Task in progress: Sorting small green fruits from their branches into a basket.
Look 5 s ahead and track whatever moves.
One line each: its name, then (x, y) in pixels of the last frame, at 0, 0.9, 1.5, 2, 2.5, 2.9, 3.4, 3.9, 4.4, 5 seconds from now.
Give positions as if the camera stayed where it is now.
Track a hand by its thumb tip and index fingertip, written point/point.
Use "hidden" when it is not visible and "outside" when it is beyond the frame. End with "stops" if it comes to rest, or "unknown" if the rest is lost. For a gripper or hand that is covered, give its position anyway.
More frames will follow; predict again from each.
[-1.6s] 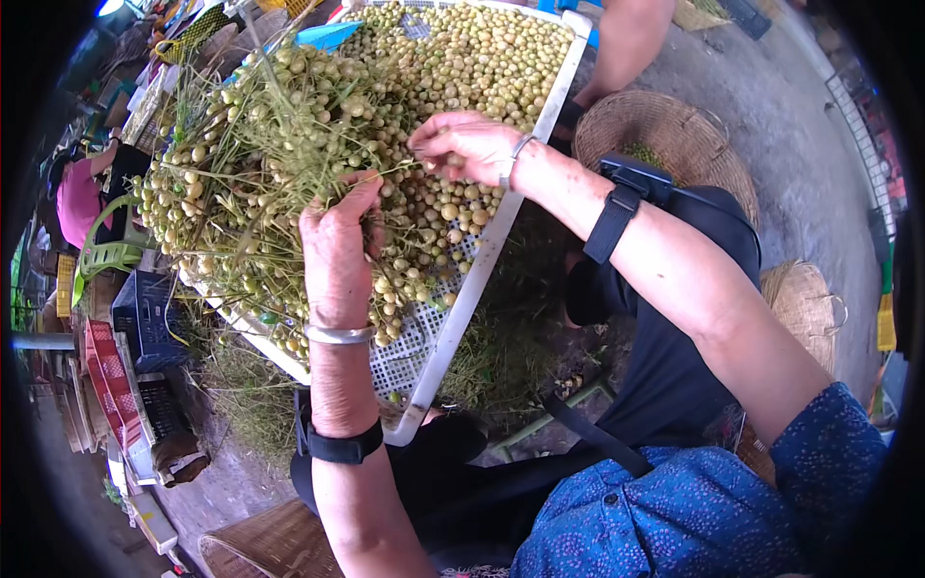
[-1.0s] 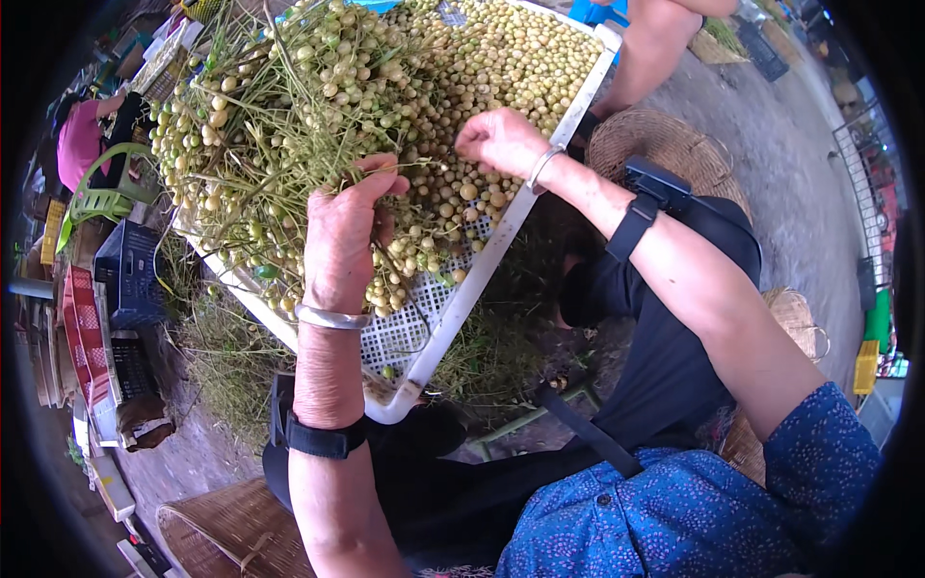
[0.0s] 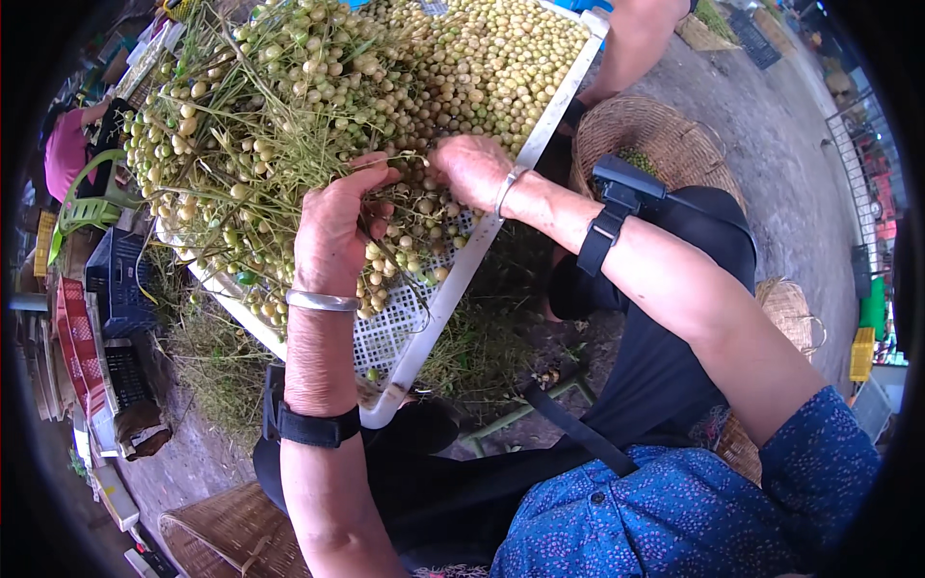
bundle of thin green fruit branches: (301, 162) (311, 158) (316, 179) (363, 222) (337, 201) (312, 222) (321, 198) (323, 194) (334, 174) (336, 170)
left hand: (378, 166)/(380, 156) (382, 167)/(385, 156) (398, 193)/(407, 195) (461, 261)/(468, 262) (424, 252)/(431, 249) (396, 256)/(401, 256) (408, 228)/(414, 229) (409, 226)/(415, 226) (414, 178)/(419, 177) (407, 163)/(418, 165)
right hand: (451, 176)/(436, 179) (452, 178)/(451, 180) (460, 224)/(455, 221) (464, 90)/(461, 90) (475, 153)/(468, 158) (464, 94)/(458, 97) (471, 63)/(485, 74) (476, 71)/(466, 73) (427, 158)/(428, 164) (426, 159)/(437, 163)

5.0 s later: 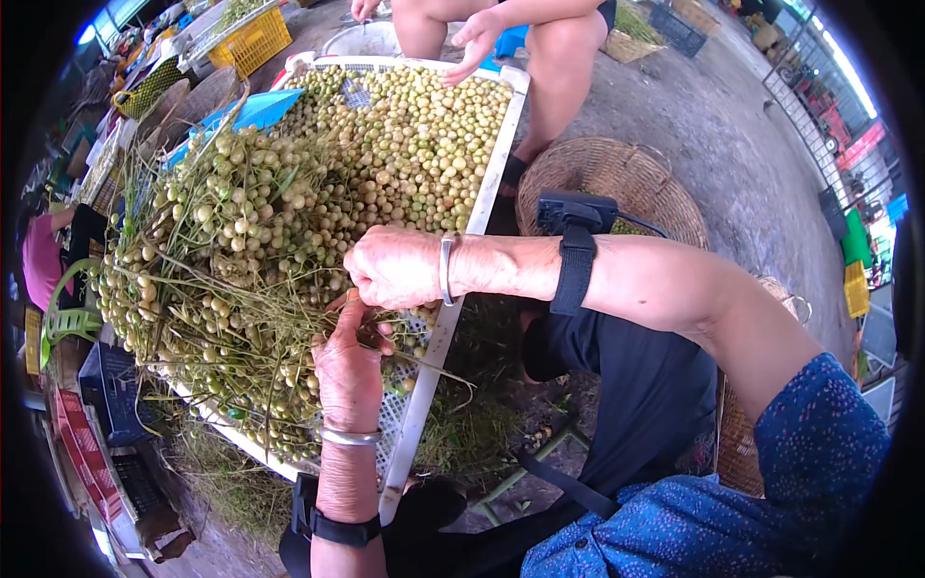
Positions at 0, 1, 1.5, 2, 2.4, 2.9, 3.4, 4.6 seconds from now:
bundle of thin green fruit branches: (289, 315) (190, 479) (202, 432) (202, 378) (207, 378) (220, 370) (230, 362) (221, 370)
left hand: (351, 297)/(362, 292) (230, 453)/(239, 424) (247, 428)/(249, 396) (270, 364)/(274, 345) (264, 348)/(269, 339) (271, 346)/(289, 337) (267, 343)/(289, 331) (252, 341)/(277, 334)
right hand: (367, 286)/(379, 288) (377, 367)/(387, 351) (297, 337)/(317, 332) (289, 374)/(310, 382) (308, 351)/(332, 363) (324, 341)/(321, 308) (349, 330)/(345, 314) (351, 311)/(357, 323)

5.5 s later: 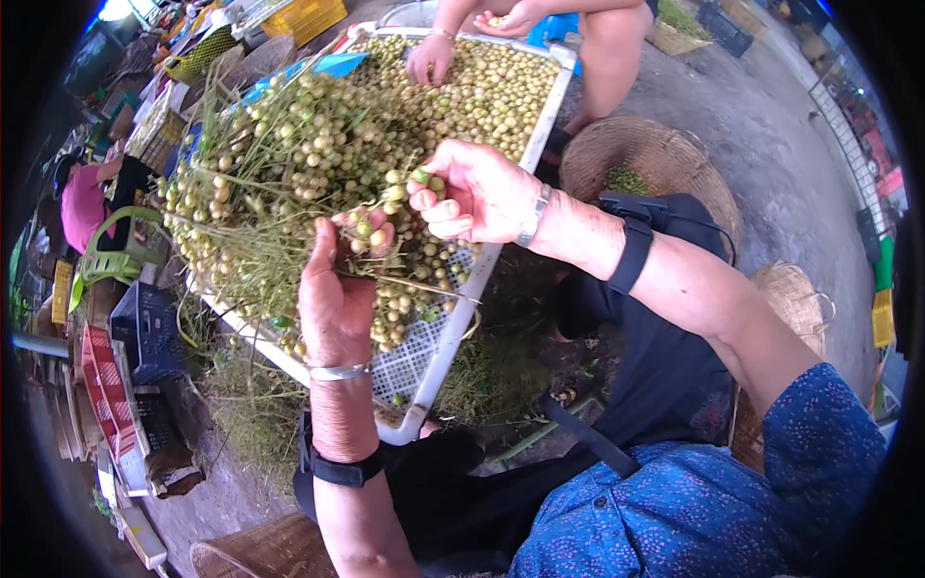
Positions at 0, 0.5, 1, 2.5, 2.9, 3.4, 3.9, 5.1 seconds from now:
bundle of thin green fruit branches: (282, 249) (322, 235) (320, 227) (319, 238) (313, 233) (296, 242) (306, 241) (297, 249)
few unripe green fruits: (429, 181) (631, 113) hidden hidden hidden hidden hidden hidden
left hand: (316, 225)/(342, 216) (362, 208)/(387, 206) (371, 194)/(402, 187) (375, 202)/(396, 196) (366, 205)/(388, 201) (339, 210)/(361, 202) (353, 209)/(378, 201) (332, 210)/(355, 196)
right hand: (429, 164)/(420, 188) (629, 105)/(617, 118) (411, 223)/(396, 194) (438, 175)/(429, 165) (420, 207)/(423, 216) (402, 170)/(398, 183) (415, 167)/(415, 168) (392, 195)/(395, 200)

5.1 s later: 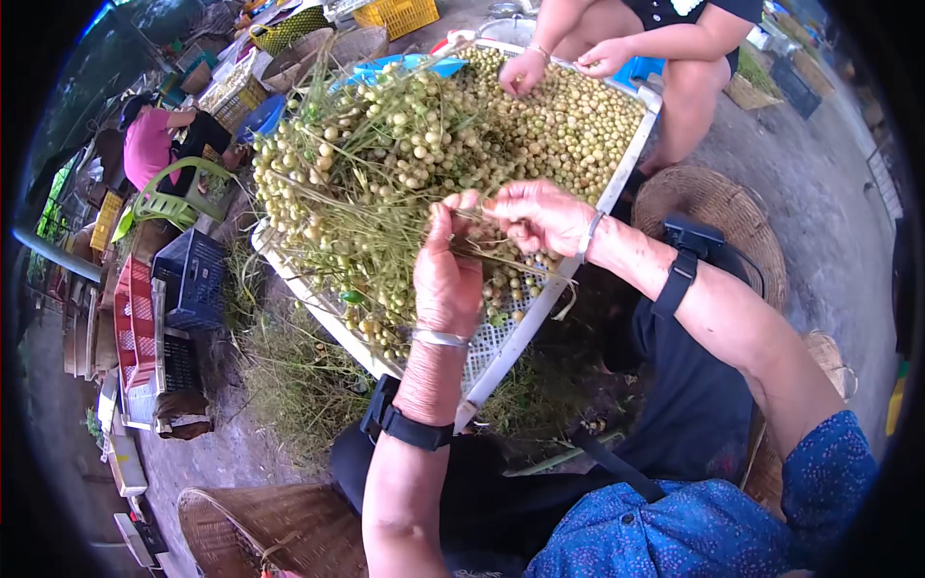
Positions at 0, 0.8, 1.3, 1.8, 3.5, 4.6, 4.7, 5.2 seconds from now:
bundle of thin green fruit branches: (390, 234) (394, 226) (405, 222) (279, 254) (325, 252) (370, 211) (369, 208) (384, 207)
left hand: (433, 205)/(455, 197) (432, 200)/(454, 189) (468, 212)/(491, 207) (320, 228)/(340, 210) (369, 259)/(371, 249) (419, 192)/(437, 194) (418, 194)/(432, 195) (434, 197)/(444, 195)
right hand: (491, 203)/(492, 209) (499, 215)/(489, 210) (498, 245)/(503, 255) (472, 210)/(475, 216) (422, 253)/(423, 238) (490, 170)/(472, 201) (488, 181)/(468, 207) (484, 213)/(475, 211)

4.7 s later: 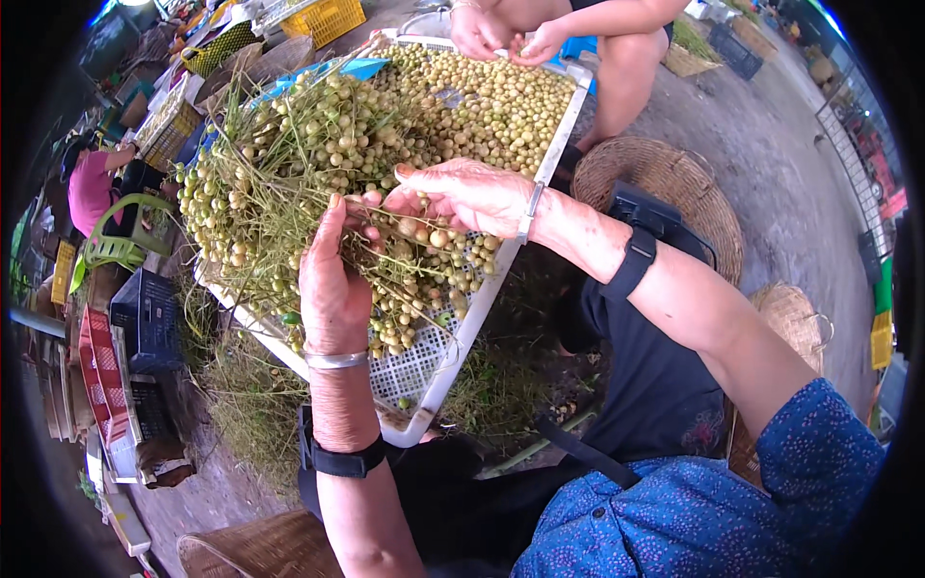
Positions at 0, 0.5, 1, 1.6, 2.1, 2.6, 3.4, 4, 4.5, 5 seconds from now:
bundle of thin green fruit branches: (289, 224) (305, 221) (306, 219) (310, 210) (323, 203) (308, 213) (305, 206) (313, 206) (317, 207) (303, 218)
left hand: (336, 202)/(352, 201) (354, 203)/(365, 199) (353, 205)/(364, 202) (383, 216)/(373, 207) (396, 213)/(386, 204) (379, 210)/(364, 202) (369, 201)/(359, 198) (367, 204)/(360, 202) (371, 193)/(373, 188) (358, 205)/(357, 199)
right hand: (407, 177)/(391, 207) (407, 212)/(399, 211) (422, 180)/(414, 190) (397, 206)/(395, 212) (400, 199)/(401, 199) (396, 194)/(398, 206) (394, 227)/(385, 221) (432, 214)/(418, 215) (407, 209)/(401, 213) (427, 175)/(415, 168)

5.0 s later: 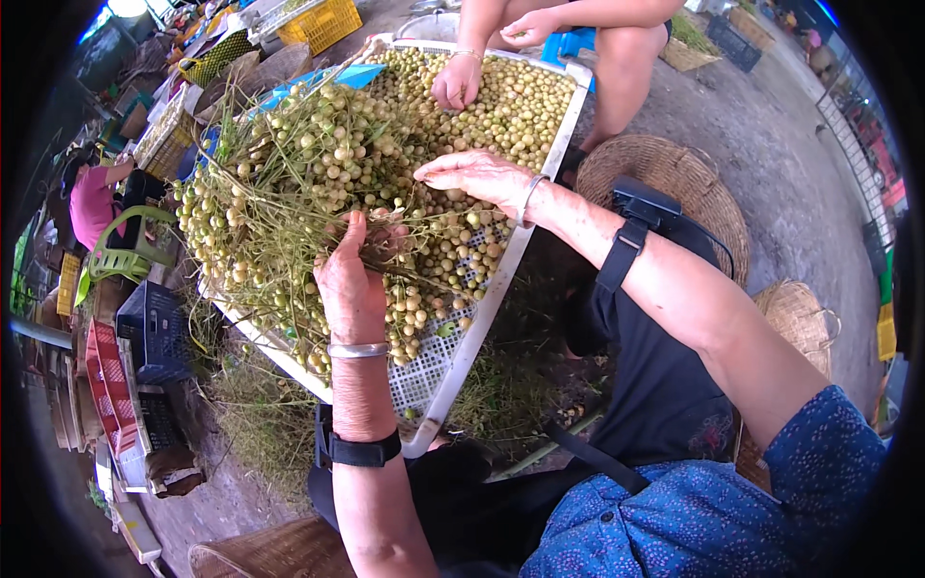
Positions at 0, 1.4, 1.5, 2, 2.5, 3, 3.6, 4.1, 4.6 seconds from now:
bundle of thin green fruit branches: (303, 231) (310, 230) (313, 223) (345, 194) (322, 207) (316, 214) (313, 223) stops
left hand: (358, 217)/(357, 211) (358, 210)/(358, 206) (360, 209)/(359, 205) (404, 210)/(401, 204) (380, 202)/(384, 200) (361, 201)/(367, 193) (364, 200)/(370, 193) (356, 204)/(362, 202) (349, 209)/(364, 205)
right hand: (426, 184)/(414, 177) (441, 171)/(438, 174) (444, 169)/(434, 172) (410, 197)/(421, 215) (461, 192)/(454, 193) (411, 234)/(407, 232) (414, 232)/(410, 226) (427, 236)/(409, 213) (429, 230)/(435, 219)

